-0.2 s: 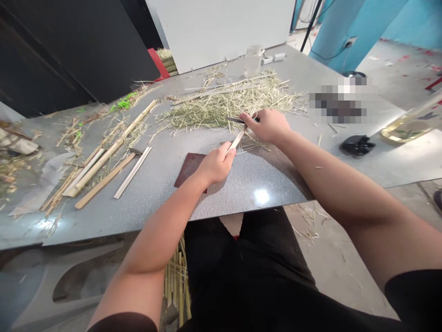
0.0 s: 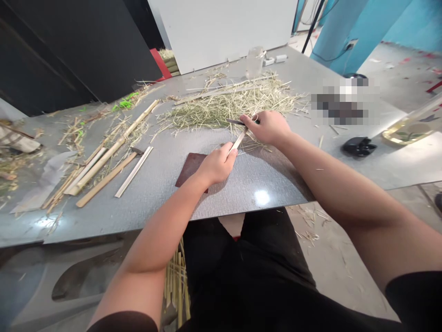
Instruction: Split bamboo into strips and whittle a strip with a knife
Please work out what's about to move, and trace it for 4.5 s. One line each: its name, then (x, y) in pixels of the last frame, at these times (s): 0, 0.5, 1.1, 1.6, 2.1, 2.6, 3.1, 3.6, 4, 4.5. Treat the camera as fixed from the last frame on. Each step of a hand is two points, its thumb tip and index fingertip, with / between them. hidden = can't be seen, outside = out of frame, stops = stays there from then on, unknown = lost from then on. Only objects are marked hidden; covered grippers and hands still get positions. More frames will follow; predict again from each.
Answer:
pale bamboo strip: (239, 140) (239, 150) (239, 151) (239, 151) (238, 153) (239, 154) (238, 156) (238, 154) (238, 149) (238, 150)
small black-handled knife: (244, 124) (242, 132) (242, 133) (242, 135) (241, 136) (240, 138) (240, 140) (238, 138) stops
left hand: (237, 149)/(233, 159) (240, 158)/(232, 165) (240, 161)/(234, 167) (240, 161)/(233, 167) (241, 163)/(233, 168) (242, 164)/(233, 168) (242, 166)/(234, 168) (243, 163)/(234, 167) stops
right hand: (241, 117)/(257, 131) (239, 128)/(258, 139) (239, 129)/(256, 140) (237, 131)/(257, 140) (237, 132)/(256, 141) (237, 133)/(258, 141) (237, 135)/(253, 142) (236, 133)/(254, 141) (240, 123)/(253, 137) (242, 125)/(254, 138)

